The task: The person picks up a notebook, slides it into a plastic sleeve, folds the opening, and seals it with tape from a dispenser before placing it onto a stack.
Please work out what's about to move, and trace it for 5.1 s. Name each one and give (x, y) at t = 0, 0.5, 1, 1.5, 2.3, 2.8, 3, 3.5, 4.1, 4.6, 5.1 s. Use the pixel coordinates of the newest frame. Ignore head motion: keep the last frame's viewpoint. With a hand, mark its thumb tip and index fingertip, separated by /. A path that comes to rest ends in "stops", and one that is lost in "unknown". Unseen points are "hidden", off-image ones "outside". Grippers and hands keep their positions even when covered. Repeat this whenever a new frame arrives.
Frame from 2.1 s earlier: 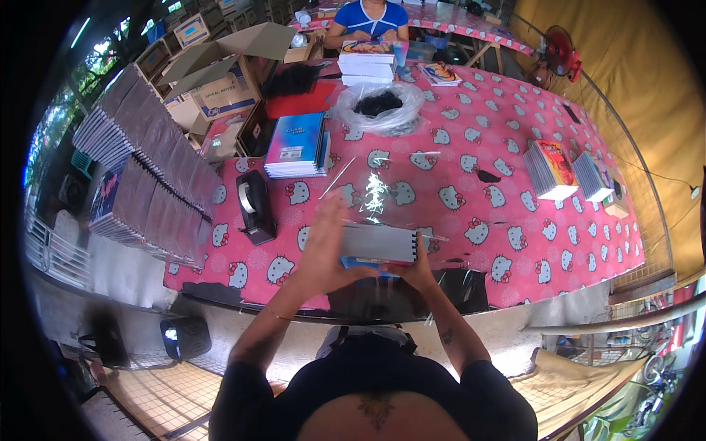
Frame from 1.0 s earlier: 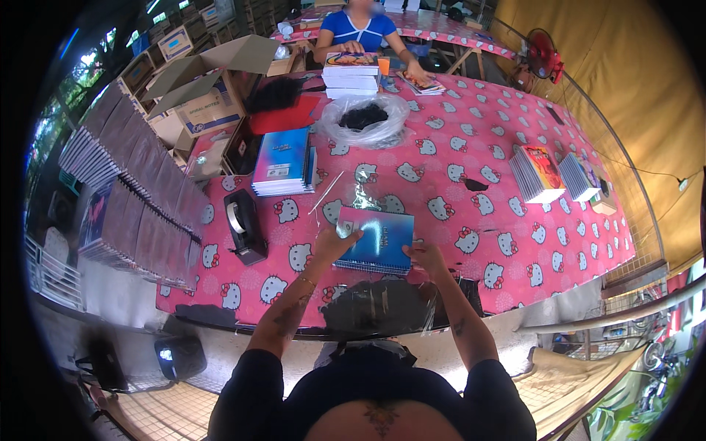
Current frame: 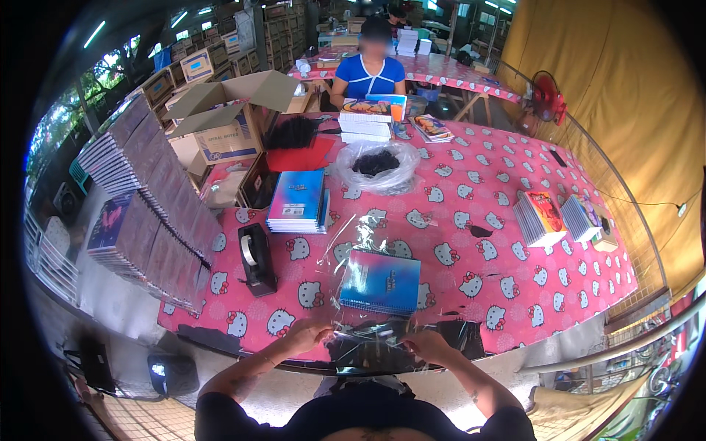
clear plastic wrapping sheet: (373, 295) (389, 276) (394, 254) (402, 247) (404, 273) (397, 264) (399, 263) (411, 263) (411, 274) (402, 276) (390, 282)
left hand: (332, 336)/(332, 330) (323, 273)/(323, 273) (381, 238)/(382, 233) (384, 230)/(388, 222) (381, 272)/(389, 265) (392, 219)/(390, 215) (393, 217)/(391, 212) (382, 268)/(387, 262) (377, 286)/(380, 282) (374, 303)/(378, 289) (246, 282)/(235, 275)
right hand: (404, 349)/(405, 342) (451, 288)/(454, 283) (364, 319)/(368, 297) (368, 319)/(368, 298) (364, 318)/(366, 295) (367, 317)/(367, 296) (367, 319)/(366, 297) (363, 318)/(366, 295) (373, 312)/(378, 289) (389, 311)/(395, 298) (383, 315)/(389, 294)

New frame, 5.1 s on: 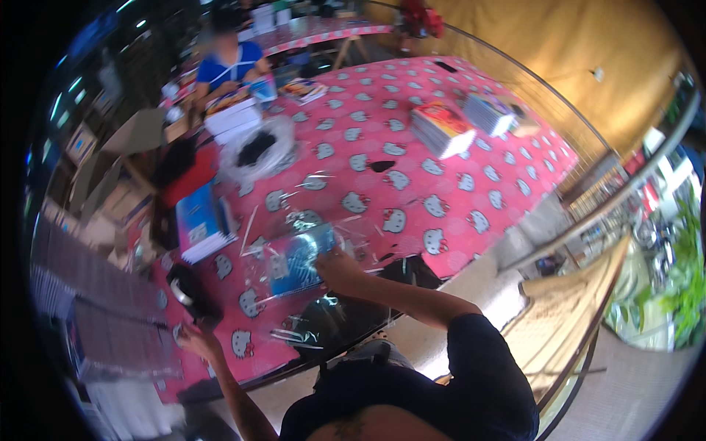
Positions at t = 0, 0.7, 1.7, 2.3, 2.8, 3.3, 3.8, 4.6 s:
bundle of spiral notebooks with blue and purple covers: (302, 260) (302, 260) (307, 260) (287, 253) (273, 263) (280, 260) (294, 257) (294, 249)
clear plastic wrapping sheet: (304, 257) (303, 260) (306, 259) (282, 247) (269, 259) (271, 250) (288, 245) (284, 236)
left hand: (200, 317)/(189, 316) (202, 327)/(201, 327) (335, 283)/(328, 274) (205, 298)/(193, 293) (206, 333)/(204, 331) (240, 246)/(239, 236) (290, 235)/(287, 221) (269, 241)/(251, 213)
right hand: (327, 287)/(322, 265) (331, 282)/(323, 259) (308, 235)/(309, 221) (306, 204)/(296, 189) (255, 266)/(240, 244) (261, 265)/(246, 244) (315, 259)/(291, 244) (272, 194)/(266, 195)

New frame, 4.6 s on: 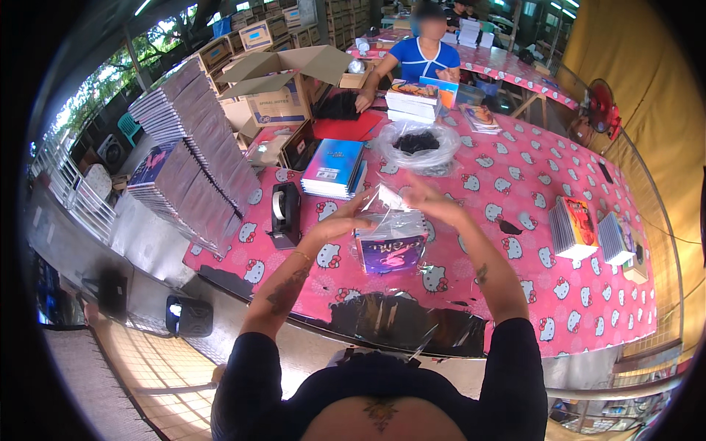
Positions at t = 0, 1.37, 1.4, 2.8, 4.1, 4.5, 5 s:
bundle of spiral notebooks with blue and purple covers: (390, 243) (387, 244) (388, 243) (391, 256) (371, 264) stops
clear plastic wrapping sheet: (390, 227) (386, 234) (387, 234) (395, 251) (371, 260) (372, 256) (366, 257)
left hand: (376, 223)/(376, 191) (275, 231)/(272, 232) (273, 230)/(274, 233) (400, 256)/(394, 212) (276, 228)/(275, 231) (268, 240)/(267, 237) (341, 244)/(349, 235)
right hand: (404, 188)/(398, 186) (395, 220)/(388, 209) (395, 222)/(387, 209) (389, 279)/(388, 272) (374, 261)/(373, 238) (350, 269)/(353, 249) (354, 275)/(353, 253)

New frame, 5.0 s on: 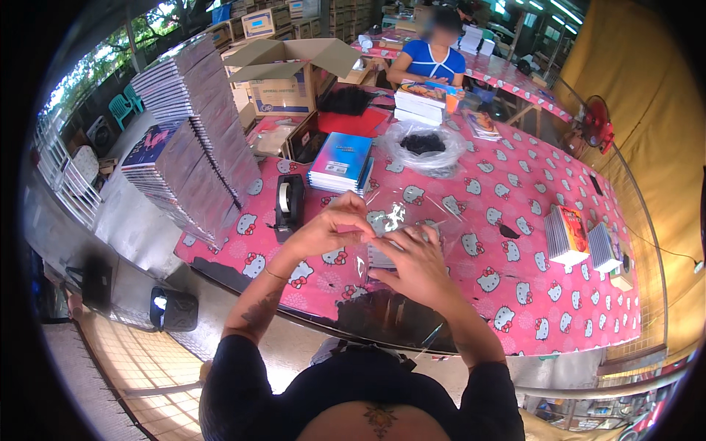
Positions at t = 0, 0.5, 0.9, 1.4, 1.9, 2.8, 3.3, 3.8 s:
bundle of spiral notebooks with blue and purple covers: (388, 259) (391, 263) (395, 258) (395, 266) (397, 258) (397, 256) (396, 256) (171, 150)
clear plastic wrapping sheet: (386, 254) (395, 256) (395, 243) (399, 260) (399, 248) (397, 249) (399, 252) (169, 150)
left hand: (365, 240)/(374, 231) (407, 243)/(418, 228) (382, 238)/(380, 220) (384, 273)/(392, 254) (395, 248)/(390, 226) (334, 212)/(329, 209) (367, 236)/(381, 223) (164, 186)/(134, 180)
right hand: (377, 271)/(378, 249) (414, 284)/(405, 256) (409, 227)/(410, 200) (412, 273)/(410, 253) (413, 248)/(411, 230) (411, 242)/(413, 231) (434, 262)/(442, 229) (399, 255)/(402, 226)

